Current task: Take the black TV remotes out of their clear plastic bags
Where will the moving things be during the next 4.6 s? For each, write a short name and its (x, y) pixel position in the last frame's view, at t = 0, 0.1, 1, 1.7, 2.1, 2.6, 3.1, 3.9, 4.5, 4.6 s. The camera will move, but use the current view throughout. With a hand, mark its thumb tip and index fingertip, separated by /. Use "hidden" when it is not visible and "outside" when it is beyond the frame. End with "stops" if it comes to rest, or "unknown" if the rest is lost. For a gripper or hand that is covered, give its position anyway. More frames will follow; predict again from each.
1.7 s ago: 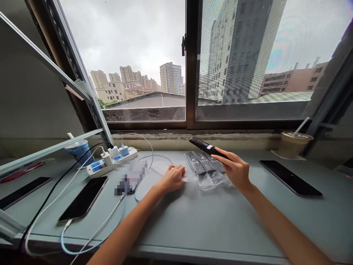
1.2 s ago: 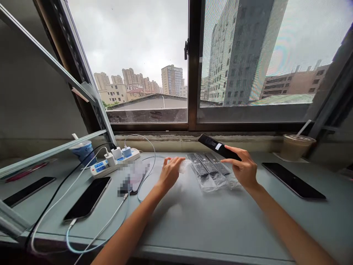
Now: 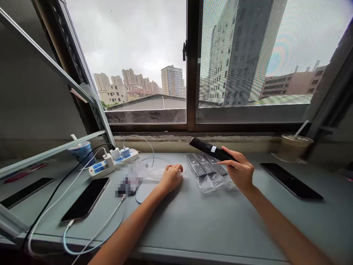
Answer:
black TV remote: (213, 150) (212, 150) (213, 165) (207, 169) (201, 176) (190, 181) (199, 171) (190, 170) (180, 179) (178, 179)
clear plastic bag: (154, 174) (155, 174) (155, 172) (158, 175) (158, 177) (163, 176) (174, 172) (183, 170) (184, 179) (183, 179)
left hand: (179, 176)/(182, 174) (180, 174)/(182, 173) (184, 173)/(185, 165) (187, 181)/(188, 174) (189, 180)/(187, 175) (193, 182)/(193, 175) (186, 175)/(187, 166) (180, 169)/(183, 168) (189, 180)/(192, 177) (190, 182)/(193, 178)
right hand: (230, 159)/(218, 163) (227, 160)/(218, 163) (228, 155)/(227, 157) (216, 158)/(217, 162) (205, 170)/(207, 171) (197, 176)/(192, 170) (208, 165)/(204, 162) (207, 166)/(197, 161) (197, 177)/(195, 171) (196, 179)/(194, 173)

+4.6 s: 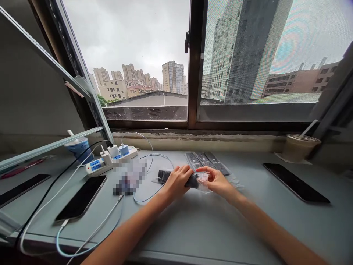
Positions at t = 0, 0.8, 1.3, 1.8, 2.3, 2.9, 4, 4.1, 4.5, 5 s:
black TV remote: (178, 179) (175, 180) (172, 174) (178, 170) (186, 173) (183, 169) (186, 166) stops
clear plastic bag: (183, 179) (183, 180) (182, 170) (186, 174) (191, 180) (186, 177) (187, 173) stops
left hand: (190, 182)/(193, 178) (195, 189)/(198, 179) (186, 170)/(191, 163) (184, 170)/(195, 167) (196, 182)/(205, 180) (187, 188)/(199, 180) (184, 169)/(185, 165) (182, 170)/(181, 168) (177, 171)/(180, 169) (178, 173)/(182, 174)
right hand: (196, 180)/(195, 172) (198, 181)/(204, 188) (210, 162)/(205, 164) (210, 161)/(203, 165) (213, 159)/(206, 164) (216, 157)/(210, 161) (217, 167)/(214, 163) (218, 167)/(214, 163) (222, 165)/(218, 160) (225, 170)/(220, 171)

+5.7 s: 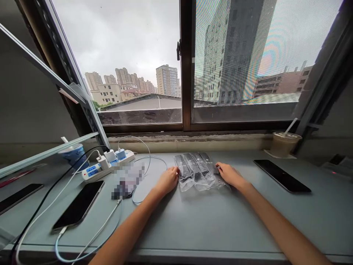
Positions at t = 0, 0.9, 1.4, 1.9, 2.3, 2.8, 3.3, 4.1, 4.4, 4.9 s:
black TV remote: (183, 166) (182, 166) (182, 165) (182, 165) (182, 167) (182, 167) (182, 167) (178, 166) (175, 166) (173, 165)
clear plastic bag: (184, 173) (184, 174) (183, 171) (184, 173) (184, 176) (184, 176) (184, 176) (179, 170) (176, 169) (174, 168)
black TV remote: (210, 163) (210, 163) (210, 163) (210, 163) (210, 164) (210, 164) (210, 164) (206, 165) (203, 166) (201, 166)
clear plastic bag: (214, 169) (214, 169) (214, 170) (214, 170) (215, 171) (215, 171) (215, 171) (211, 173) (208, 175) (206, 174)
black remote in clear bag: (201, 163) (201, 163) (201, 163) (201, 163) (201, 163) (201, 163) (201, 163) (197, 164) (195, 164) (192, 165)
black remote in clear bag: (192, 164) (192, 164) (192, 164) (192, 164) (192, 164) (192, 164) (192, 164) (187, 164) (184, 164) (182, 163)
left hand: (176, 176)/(179, 175) (192, 191)/(186, 168) (197, 189)/(202, 185) (189, 173)/(191, 174) (175, 173)/(178, 167) (176, 174)/(178, 173) (176, 174)/(179, 173) (199, 193)/(202, 175) (196, 186)/(199, 174) (193, 184)/(196, 173)
right hand: (220, 168)/(215, 169) (220, 169)/(215, 169) (210, 166)/(215, 166) (212, 166)/(214, 169) (218, 164)/(215, 167) (222, 169)/(217, 167) (222, 168)/(216, 167) (204, 173)/(201, 164) (203, 175)/(200, 167) (204, 172)/(201, 164)

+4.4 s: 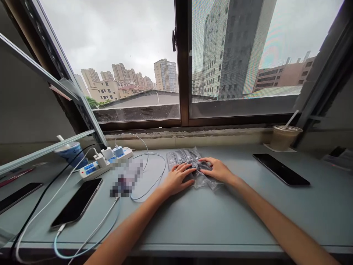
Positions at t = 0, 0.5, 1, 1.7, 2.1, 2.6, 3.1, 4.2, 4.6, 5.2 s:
black TV remote: (173, 162) (170, 162) (168, 161) stops
black TV remote: (201, 162) (199, 162) (196, 164) (203, 158) (211, 147) (179, 163) (179, 164) (176, 165) (176, 165) (179, 167)
clear plastic bag: (206, 170) (204, 170) (201, 170) (207, 161) (214, 147) (185, 162) (188, 159) (185, 161) (185, 160) (187, 163)
black remote in clear bag: (191, 160) (188, 160) (183, 155) stops
black remote in clear bag: (181, 160) (179, 160) (176, 158) (174, 155) stops
left hand: (194, 182)/(197, 170) (190, 179)/(194, 169) (192, 179)/(197, 173) (186, 174)/(190, 166) (193, 180)/(189, 156) (176, 168)/(183, 156) (179, 168)/(180, 159) (181, 168)/(178, 157) (180, 168)/(177, 157) (183, 171)/(181, 161)
right hand: (201, 171)/(198, 162) (202, 168)/(199, 159) (199, 176)/(193, 162) (212, 162)/(211, 150) (228, 143)/(228, 139) (199, 159)/(198, 152) (213, 148)/(211, 147) (208, 153)/(201, 155) (207, 156)/(205, 157) (205, 157)/(199, 158)

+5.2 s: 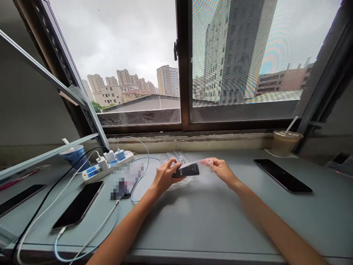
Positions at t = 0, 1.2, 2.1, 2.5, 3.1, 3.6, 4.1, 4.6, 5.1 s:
black TV remote: (179, 172) (181, 173) (214, 158) (220, 154) (215, 159) stops
clear plastic bag: (187, 167) (188, 172) (188, 164) (189, 165) (214, 215) (205, 208) (197, 200) (198, 199) (199, 202)
left hand: (184, 176)/(181, 165) (186, 178)/(184, 167) (176, 166)/(177, 164) (178, 168)/(180, 169) (196, 219)/(192, 194) (190, 195)/(180, 195) (186, 186)/(179, 188) (190, 182)/(188, 184) (200, 199)/(194, 194)
right hand: (205, 161)/(200, 162) (200, 170)/(199, 174) (230, 149)/(227, 154) (238, 152)/(237, 147) (219, 163)/(223, 155) (220, 165)/(219, 162) (218, 159)/(216, 161) (197, 177)/(200, 178) (197, 179)/(192, 177)

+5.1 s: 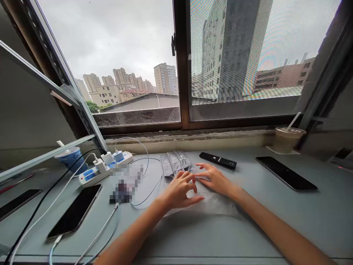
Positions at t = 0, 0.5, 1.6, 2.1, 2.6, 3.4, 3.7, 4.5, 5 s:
clear plastic bag: (202, 204) (201, 209) (195, 211) stops
black remote in clear bag: (184, 160) (184, 160) (190, 162) (188, 162) (192, 161) (211, 167) (219, 177) (223, 193) (224, 193)
left hand: (203, 201)/(196, 196) (204, 201)/(195, 201) (189, 178)/(186, 182) (196, 185)/(192, 189) (202, 202)/(203, 196) (204, 205)/(201, 210) (203, 205)/(203, 213) (203, 208)/(204, 219) (200, 206)/(203, 215)
right hand: (199, 179)/(194, 178) (200, 173)/(194, 172) (204, 174)/(201, 171) (203, 172)/(202, 169) (206, 165)/(200, 166) (228, 162)/(217, 163) (241, 173)/(228, 171) (249, 181)/(235, 180) (248, 180)/(238, 184)

